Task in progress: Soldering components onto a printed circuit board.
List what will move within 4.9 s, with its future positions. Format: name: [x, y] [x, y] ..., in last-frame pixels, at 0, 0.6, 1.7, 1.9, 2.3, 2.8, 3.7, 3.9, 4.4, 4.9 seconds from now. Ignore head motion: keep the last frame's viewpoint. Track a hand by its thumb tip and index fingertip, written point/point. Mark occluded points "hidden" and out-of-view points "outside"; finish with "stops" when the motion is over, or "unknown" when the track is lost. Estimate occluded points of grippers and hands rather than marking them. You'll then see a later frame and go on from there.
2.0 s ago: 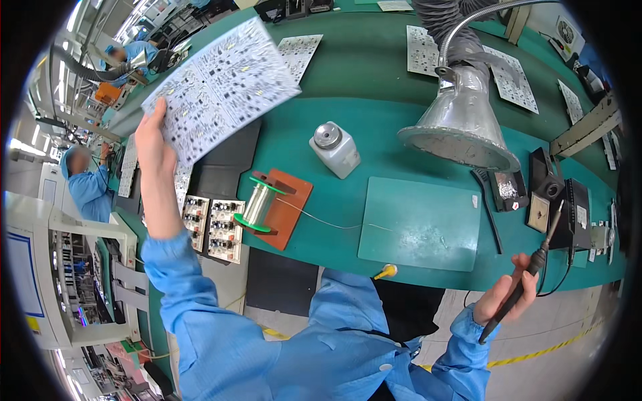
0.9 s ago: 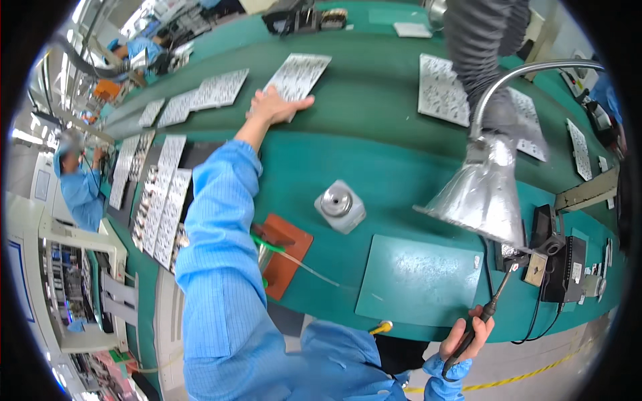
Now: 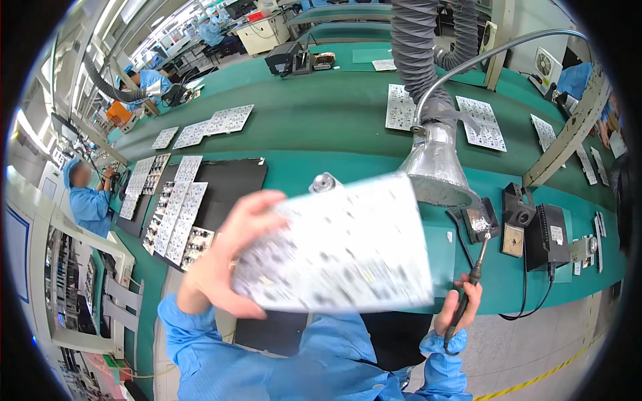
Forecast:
soldering iron with black handle: [471, 281] [447, 301] [444, 283] [443, 281] [442, 280] [441, 280] [445, 281] [447, 283] [455, 290] [450, 279]
white circuit board panel: [336, 246] [405, 289] [402, 259] [402, 259] [402, 259] [402, 259] [402, 259] [402, 259] [405, 264] [398, 256]
strand of silver solder wire: [321, 248] [321, 248] [321, 248] [321, 248] [321, 248] [321, 248] [321, 248] [321, 248] [294, 250] [344, 284]
left hand: [261, 316]/[283, 223] [364, 321]/[387, 267] [292, 371]/[291, 374] [294, 376]/[292, 379] [295, 375]/[293, 378] [295, 382]/[292, 385] [275, 382]/[272, 380] [301, 321]/[309, 318] [351, 244]/[348, 241] [338, 282]/[344, 270]
right hand: [453, 295]/[466, 284] [421, 322]/[439, 310] [418, 298]/[434, 288] [418, 297]/[434, 287] [418, 298]/[434, 286] [419, 298]/[433, 285] [419, 299]/[434, 285] [421, 299]/[435, 285] [425, 307]/[444, 297] [424, 306]/[441, 286]

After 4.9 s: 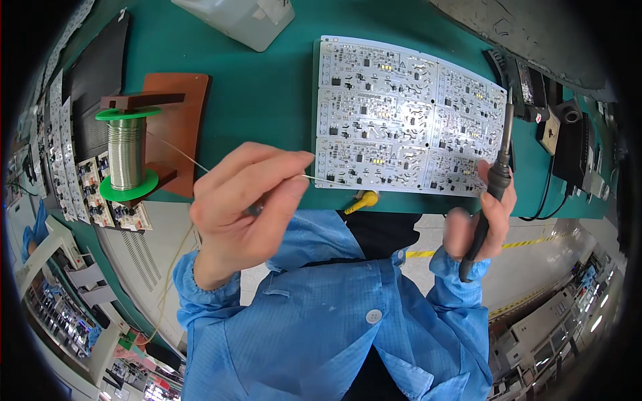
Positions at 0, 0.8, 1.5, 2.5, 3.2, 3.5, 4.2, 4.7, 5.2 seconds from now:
soldering iron with black handle: [498, 180] [417, 215] [429, 214] [435, 200] [533, 173] [522, 155] [428, 193] [424, 187] [508, 172]
white circuit board panel: [411, 117] [410, 115] [410, 115] [410, 115] [410, 115] [413, 119] [414, 133] stops
strand of silver solder wire: [306, 176] [218, 168] [219, 168] [224, 160] [302, 144] [315, 146] [323, 140] [324, 138] [319, 135]
left hand: [294, 181]/[302, 158] [312, 170]/[307, 166] [311, 171]/[308, 165] [318, 156]/[316, 146] [299, 149]/[296, 140] [302, 149]/[300, 145] [314, 145]/[311, 137] stops
right hand: [449, 209]/[483, 189] [416, 248]/[413, 233] [426, 244]/[428, 230] [439, 235]/[444, 210] [530, 163]/[539, 143] [496, 167]/[528, 147] [424, 227]/[426, 207] [422, 223]/[424, 203] [509, 210]/[512, 185]

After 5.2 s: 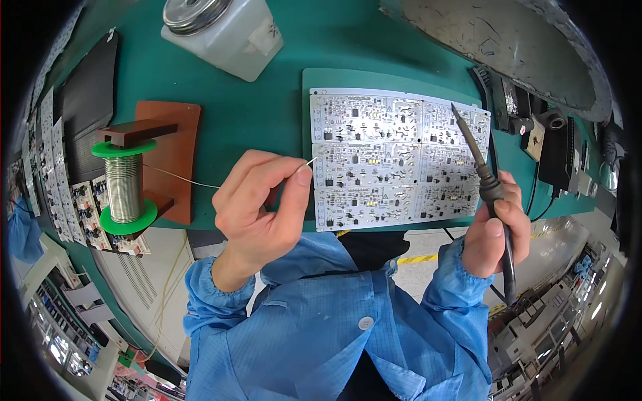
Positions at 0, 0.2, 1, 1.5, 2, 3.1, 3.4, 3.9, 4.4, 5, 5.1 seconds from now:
soldering iron with black handle: [491, 190] [477, 199] [408, 164] [477, 177] [511, 173] [454, 246] [458, 245] [471, 220] [465, 211] [482, 204] [480, 204]
strand of silver solder wire: [309, 162] [311, 151] [316, 110] [305, 112] [295, 118] [278, 196] [277, 197] [275, 170] [272, 160] [268, 138] [270, 137]
left hand: [304, 172]/[300, 164] [301, 160]/[300, 154] [303, 125]/[308, 118] [296, 125]/[298, 117] [277, 126]/[279, 121] [377, 210]/[386, 207] [371, 205]/[386, 203] [375, 177]/[393, 174] [382, 167]/[396, 159] [379, 151]/[400, 144] [382, 150]/[400, 145]
right hand: [491, 227]/[495, 202] [475, 233]/[483, 207] [401, 190]/[405, 167] [472, 209]/[478, 184] [496, 174]/[513, 156] [452, 268]/[452, 257] [455, 268]/[456, 257] [470, 244]/[472, 230] [463, 235]/[468, 221] [481, 229]/[486, 213] [479, 229]/[484, 212]

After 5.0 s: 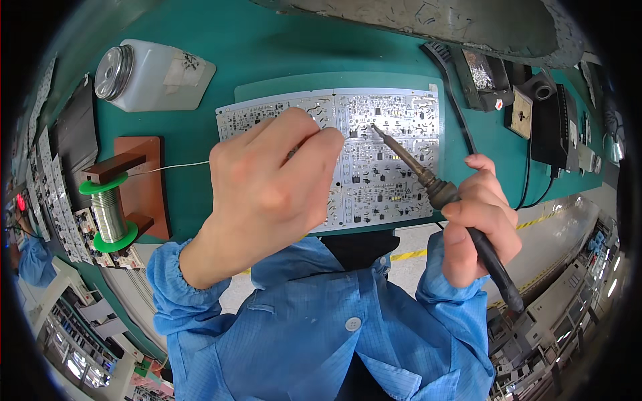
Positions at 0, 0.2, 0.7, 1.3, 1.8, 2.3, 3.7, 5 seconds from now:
soldering iron with black handle: [444, 197] [442, 197] [510, 168] [490, 153] [470, 154] [507, 172] [505, 199] [495, 183]
white circuit board panel: [336, 160] [336, 160] [336, 160] [336, 160] [332, 158] [339, 233] [377, 238] hidden
strand of silver solder wire: [199, 163] [203, 162] [172, 169] [177, 127] [187, 158] [202, 193] stops
left hand: [318, 154]/[333, 144] [324, 152]/[337, 144] [293, 145]/[304, 131] [173, 163]/[178, 134] [236, 188]/[219, 178] [197, 252]/[162, 233] [289, 248]/[246, 253] unknown
right hand: [446, 227]/[451, 208] [443, 227]/[448, 207] [506, 203]/[519, 161] [480, 176]/[491, 144] [428, 175]/[470, 149] [452, 199]/[506, 165] [468, 223]/[499, 203] [463, 226]/[495, 189]

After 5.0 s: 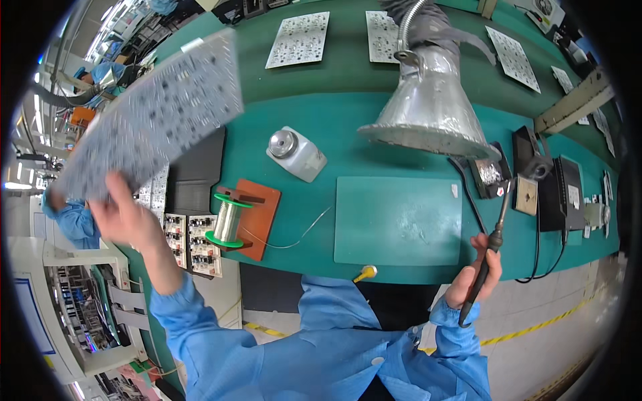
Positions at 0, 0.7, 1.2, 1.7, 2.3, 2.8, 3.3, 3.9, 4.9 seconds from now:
soldering iron with black handle: [493, 246] [476, 242] [473, 240] [477, 242] [492, 236] [480, 230] [451, 239] [431, 261] [406, 278]
white circuit board panel: [155, 118] [201, 86] [201, 86] [201, 86] [201, 86] [201, 86] [201, 86] [201, 86] hidden
white circuit board panel: [299, 40] [296, 41] [277, 35] [145, 145] [400, 229] [396, 227] [398, 216] stops
strand of silver solder wire: [296, 242] [296, 242] [296, 242] [296, 242] [296, 242] [296, 242] [319, 220] [302, 258] [286, 248]
left hand: [109, 176]/[107, 169] [269, 58]/[259, 67] [243, 31]/[235, 33] [86, 200]/[92, 175] [346, 206]/[341, 186] [321, 207]/[315, 191] [317, 223]/[315, 230] [398, 297]/[395, 293] [352, 258]/[350, 257]
right hand: [469, 278]/[494, 251] [445, 264]/[470, 246] [443, 257]/[470, 243] [443, 261]/[471, 246] [464, 256]/[492, 237] [454, 251]/[473, 232] [418, 266]/[441, 244] [413, 282]/[428, 267] [404, 292]/[402, 284]

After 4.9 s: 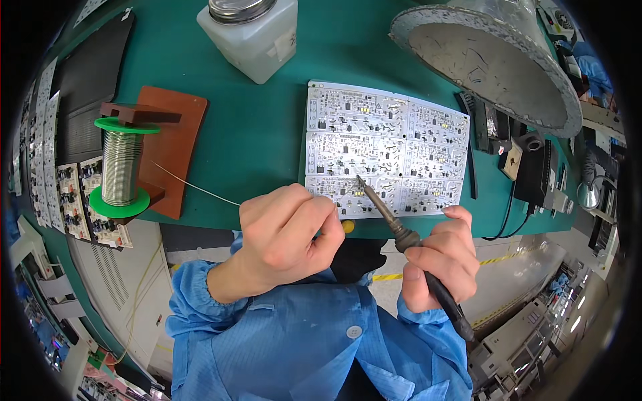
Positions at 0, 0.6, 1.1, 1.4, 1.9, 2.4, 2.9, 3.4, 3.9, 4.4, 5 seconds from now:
soldering iron with black handle: [409, 243] [409, 248] [380, 245] [385, 245] [376, 249] [378, 249] [401, 211] [390, 196] [384, 203] [386, 204] [460, 216]
strand of silver solder wire: [221, 197] [205, 203] [201, 202] [200, 203] [196, 206] [195, 208] [191, 178] [194, 174] [191, 176] [192, 178] [191, 167]
left hand: [323, 208]/[326, 209] [297, 210]/[299, 210] [295, 207]/[295, 208] [295, 210]/[296, 211] [291, 212]/[290, 212] [290, 209]/[292, 209] [301, 168]/[301, 164] [302, 161]/[304, 160] [293, 164]/[296, 162] [294, 167]/[296, 164] [299, 161]/[300, 151]
right hand: [404, 260]/[406, 252] [399, 265]/[404, 258] [376, 265]/[376, 257] [379, 263]/[381, 257] [371, 269]/[375, 262] [371, 269]/[377, 261] [399, 234]/[409, 219] [386, 218]/[396, 205] [382, 225]/[388, 211] [385, 225]/[390, 213] [459, 247]/[466, 222]

